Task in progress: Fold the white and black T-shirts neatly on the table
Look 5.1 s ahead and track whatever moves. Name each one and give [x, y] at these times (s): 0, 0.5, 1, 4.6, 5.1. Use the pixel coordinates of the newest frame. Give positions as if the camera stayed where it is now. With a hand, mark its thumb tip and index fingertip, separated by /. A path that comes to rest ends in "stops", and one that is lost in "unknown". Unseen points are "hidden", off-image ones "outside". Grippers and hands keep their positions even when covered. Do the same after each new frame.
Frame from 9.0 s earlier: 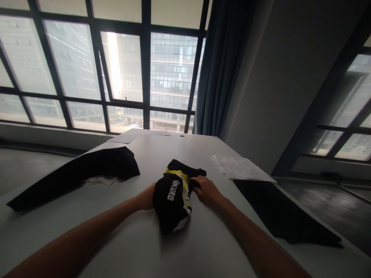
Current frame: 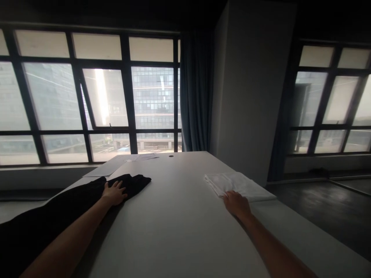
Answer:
plain black T-shirt: [72, 205] [38, 244] stops
white T-shirt: [238, 186] [211, 195] [172, 245] hidden outside
left hand: [126, 195]/[126, 188] [142, 196]/[138, 188] [163, 227]/[165, 221] unknown
right hand: [225, 195]/[226, 197] [215, 206]/[220, 214] [188, 249]/[188, 244] unknown

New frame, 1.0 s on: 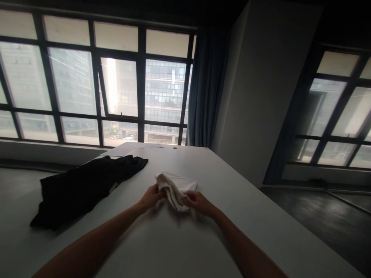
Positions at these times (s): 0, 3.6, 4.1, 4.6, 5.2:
white T-shirt: [176, 190] hidden [61, 188] [89, 179] [146, 182]

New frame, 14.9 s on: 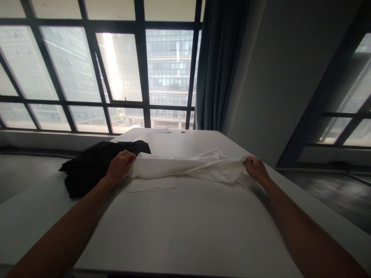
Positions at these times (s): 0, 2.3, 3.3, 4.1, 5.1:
white T-shirt: [188, 168] [180, 185] [181, 160] [184, 155] [172, 153]
left hand: [133, 158]/[134, 158] [152, 175]/[151, 168] [173, 179]/[171, 178] [150, 155]/[152, 154] [139, 153]/[142, 149]
right hand: [245, 162]/[241, 161] [215, 175]/[219, 172] [216, 176]/[222, 177] [205, 176]/[202, 167] [214, 155]/[212, 156]

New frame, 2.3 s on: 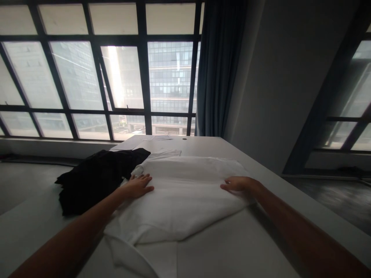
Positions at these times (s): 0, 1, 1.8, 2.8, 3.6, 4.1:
white T-shirt: [183, 197] [183, 170] [187, 166] [174, 163] [176, 167] [175, 168]
left hand: [153, 187]/[152, 178] [175, 192]/[173, 191] [150, 168]/[153, 166] [139, 165]/[143, 160] [139, 167]/[139, 167] [135, 169]/[134, 169]
right hand: [220, 186]/[225, 183] [222, 188]/[228, 188] [209, 187]/[206, 177] [219, 163]/[216, 165] [209, 168]/[209, 168] [214, 170]/[213, 170]

